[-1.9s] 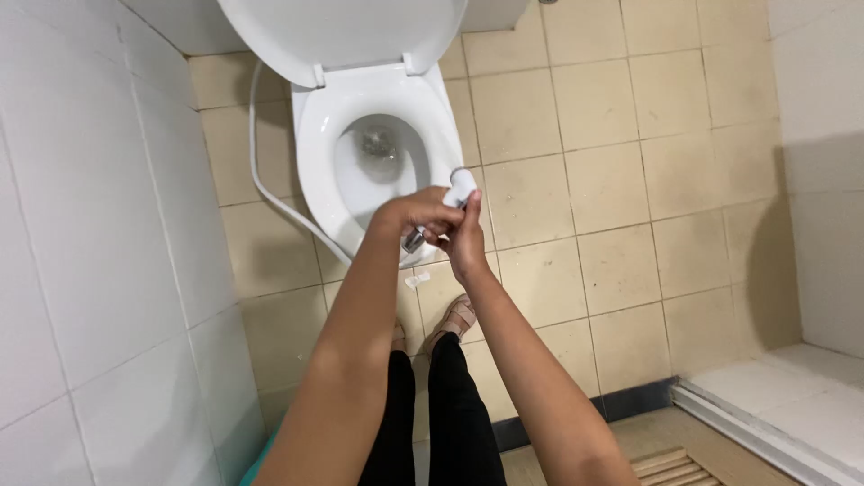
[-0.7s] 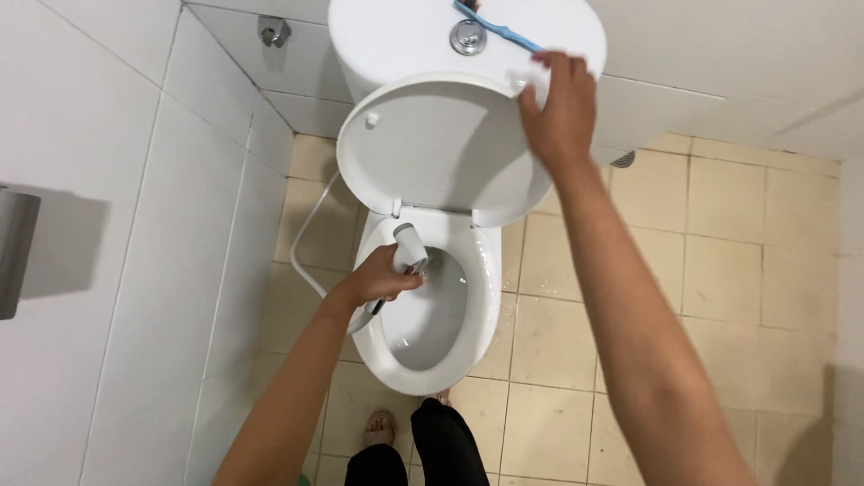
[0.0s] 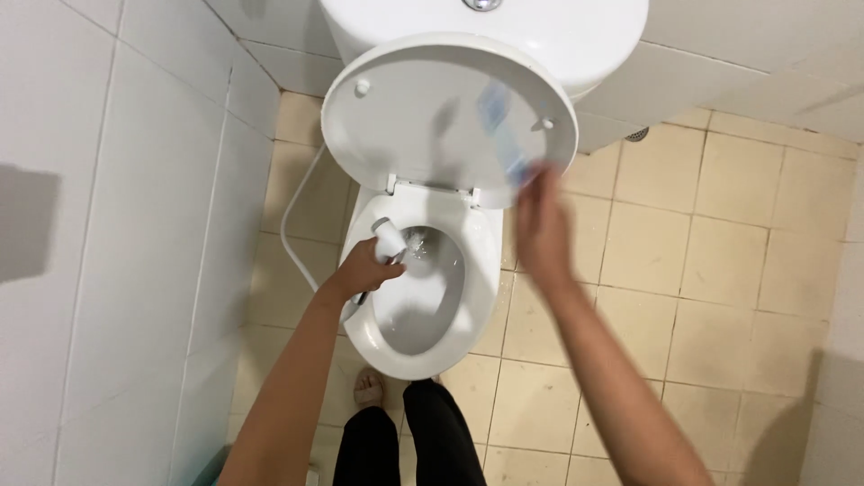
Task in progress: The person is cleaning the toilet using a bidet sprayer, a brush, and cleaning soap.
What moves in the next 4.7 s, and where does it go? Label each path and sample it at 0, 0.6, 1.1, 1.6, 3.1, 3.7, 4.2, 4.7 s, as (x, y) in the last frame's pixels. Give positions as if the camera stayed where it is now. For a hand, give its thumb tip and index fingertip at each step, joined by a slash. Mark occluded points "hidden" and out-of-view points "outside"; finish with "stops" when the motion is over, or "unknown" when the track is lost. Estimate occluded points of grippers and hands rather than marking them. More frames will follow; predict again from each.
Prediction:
white bidet sprayer with hose: (387, 244) (358, 268) (365, 269) (367, 266) (401, 308) (387, 333) (390, 334) (386, 345)
blue toothbrush: (508, 143) (385, 234) (403, 238) (455, 231) (487, 267) (477, 335) (419, 397) (419, 399)
left hand: (403, 269)/(391, 263) (374, 291)/(367, 284) (377, 292)/(374, 284) (380, 287)/(375, 283) (399, 334)/(395, 325) (381, 358)/(385, 343) (385, 361)/(385, 346) (379, 372)/(381, 358)
right hand: (525, 194)/(535, 169) (401, 251)/(397, 247) (418, 252)/(421, 251) (471, 242)/(472, 247) (496, 273)/(506, 282) (498, 331)/(502, 333) (426, 419)/(423, 432) (432, 414)/(430, 421)

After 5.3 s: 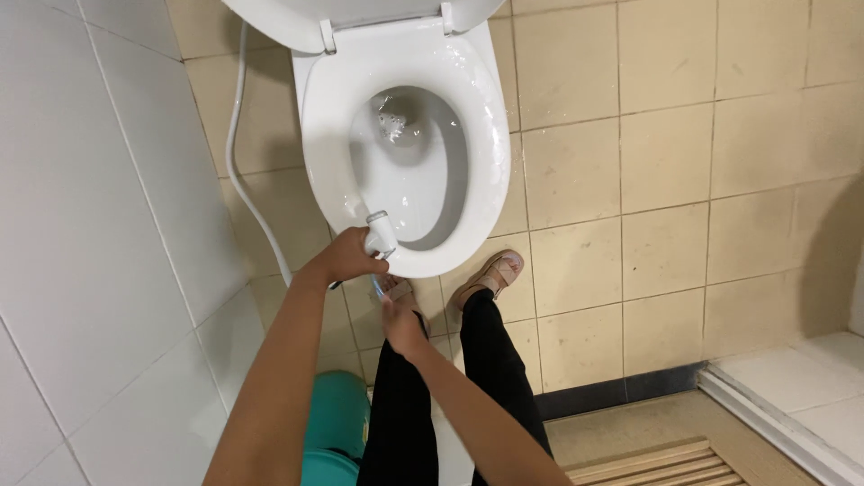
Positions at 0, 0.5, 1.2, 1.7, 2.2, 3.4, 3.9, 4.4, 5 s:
white bidet sprayer with hose: (379, 238) (386, 237) (421, 292) (434, 278) (394, 227) (397, 139) (408, 132) stops
blue toothbrush: (379, 292) (439, 284) (465, 260) (480, 242) hidden (403, 94) (421, 84) (467, 51) (472, 41)
left hand: (384, 268)/(381, 252) (390, 267)/(387, 251) (412, 318)/(414, 298) (425, 309)/(421, 290) (398, 255)/(393, 243) (405, 164)/(401, 158) (417, 158)/(409, 151) stops
right hand: (384, 300)/(390, 321) (452, 301)/(454, 306) (477, 255)/(498, 246) (485, 238)/(506, 224) (397, 204)/(412, 210) (415, 91)/(427, 90) (438, 77)/(450, 78) (473, 74)/(467, 102) (486, 46)/(497, 67)

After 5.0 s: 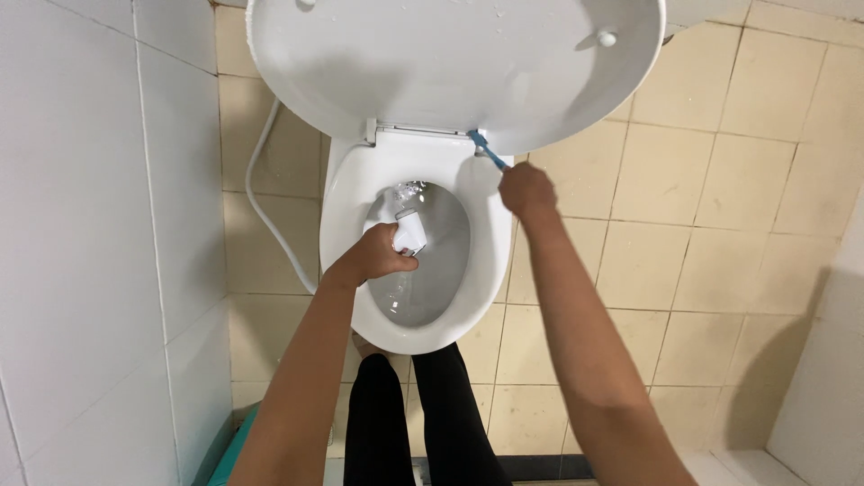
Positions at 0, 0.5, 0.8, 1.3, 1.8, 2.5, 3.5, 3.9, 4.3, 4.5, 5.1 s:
white bidet sprayer with hose: (409, 235) (407, 235) (387, 237) (389, 237) (390, 241) (394, 239) (377, 238) (375, 235) (381, 239) (375, 245) (400, 248)
blue toothbrush: (494, 157) (433, 155) (400, 155) (437, 135) (469, 142) (500, 158) (395, 169) (477, 188) (464, 198) (489, 251) (532, 157)
left hand: (413, 267)/(406, 253) (412, 267)/(406, 252) (395, 267)/(386, 257) (395, 270)/(387, 258) (396, 274)/(388, 259) (399, 272)/(392, 257) (384, 269)/(378, 257) (381, 268)/(375, 255) (386, 272)/(382, 259) (378, 278)/(373, 260) (399, 286)/(399, 266)
right hand: (507, 167)/(513, 185) (442, 169)/(442, 198) (417, 171)/(420, 177) (467, 144)/(469, 147) (488, 147)/(497, 144) (518, 173)/(525, 185) (420, 181)/(417, 186) (498, 197)/(504, 203) (483, 205)/(490, 211) (505, 261)/(514, 268) (566, 203)/(557, 182)

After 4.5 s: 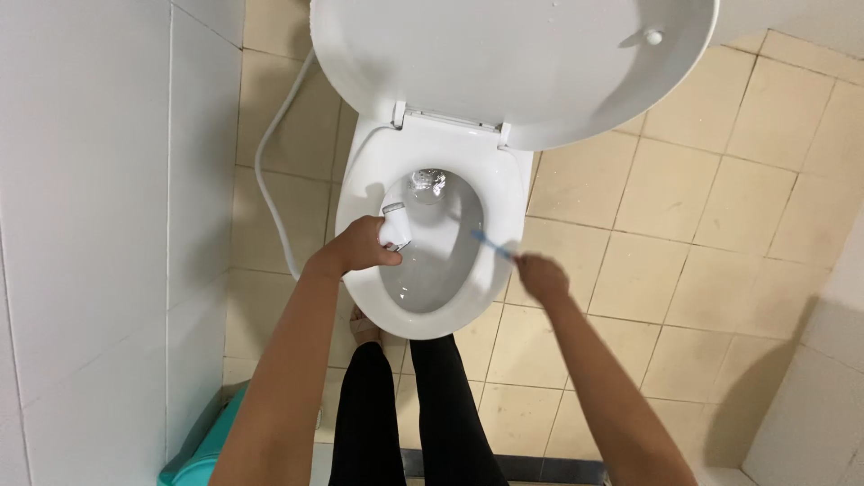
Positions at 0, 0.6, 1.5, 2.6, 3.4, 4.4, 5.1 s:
white bidet sprayer with hose: (394, 229) (421, 233) (443, 222) (419, 185) (379, 179) (394, 179) (401, 172)
blue toothbrush: (499, 250) (563, 151) outside (452, 40) (403, 107) (479, 81) (452, 127)
left hand: (395, 262)/(391, 244) (418, 270)/(418, 251) (441, 261)/(434, 247) (408, 226)/(407, 211) (371, 220)/(373, 206) (386, 218)/(386, 203) (391, 211)/(393, 197)
right hand: (515, 260)/(523, 268) (592, 198)/(585, 177) outside (498, 77)/(512, 81) (437, 117)/(448, 115) (517, 103)/(524, 108) (477, 135)/(491, 137)

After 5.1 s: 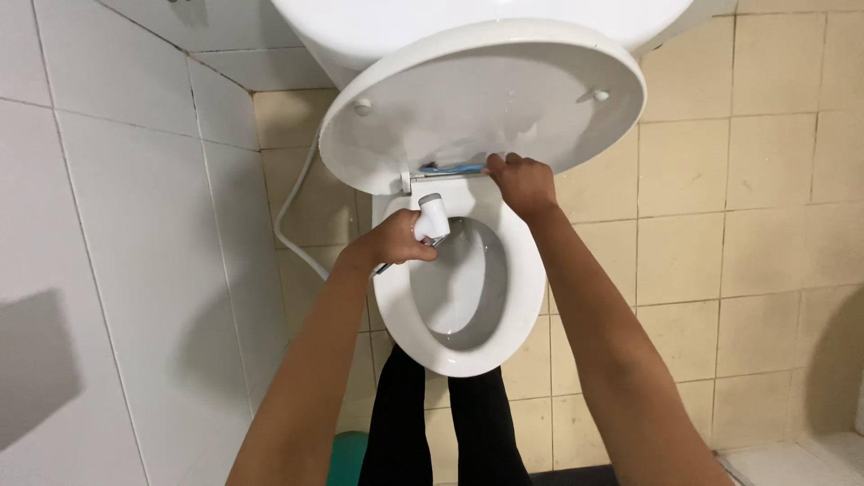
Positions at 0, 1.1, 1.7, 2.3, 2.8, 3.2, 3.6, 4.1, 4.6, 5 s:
white bidet sprayer with hose: (431, 221) (443, 229) (477, 218) (477, 227) (467, 234) (460, 242) (438, 244) (440, 260) (486, 222) (528, 208)
blue toothbrush: (462, 169) (481, 156) (537, 160) (618, 127) (555, 171) (516, 153) (601, 121) outside outside outside
left hand: (432, 256)/(429, 243) (443, 262)/(441, 250) (475, 254)/(470, 240) (475, 263)/(467, 250) (466, 270)/(460, 256) (458, 275)/(455, 259) (442, 281)/(443, 258) (445, 298)/(442, 278) (489, 266)/(485, 238) (521, 257)/(523, 237)
right hand: (485, 170)/(497, 168) (512, 166)/(523, 166) (568, 168)/(582, 173) (650, 149)/(652, 162) (581, 185)/(595, 196) (548, 162)/(572, 170) (649, 150)/(631, 156) outside (555, 200)/(531, 176) (567, 215)/(529, 186)

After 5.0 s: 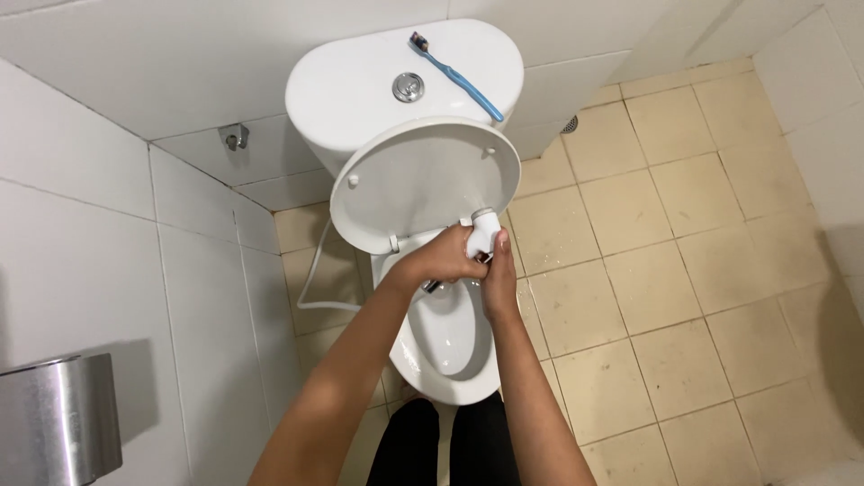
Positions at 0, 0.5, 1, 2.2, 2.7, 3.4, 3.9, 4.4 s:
white bidet sprayer with hose: (481, 238) (491, 238) (439, 223) (493, 233) (528, 285) (440, 338) (463, 357) (436, 367)
left hand: (484, 271)/(483, 259) (489, 274)/(486, 263) (448, 255)/(442, 248) (497, 265)/(497, 256) (532, 316)/(527, 310) (451, 365)/(450, 354) (462, 389)/(461, 380) (438, 399)/(439, 387)
right hand: (507, 233)/(482, 227) (516, 234)/(491, 233) (459, 212)/(440, 219) (509, 222)/(489, 227) (545, 279)/(525, 283) (449, 318)/(443, 331) (446, 295)/(457, 307) (417, 322)/(423, 321)

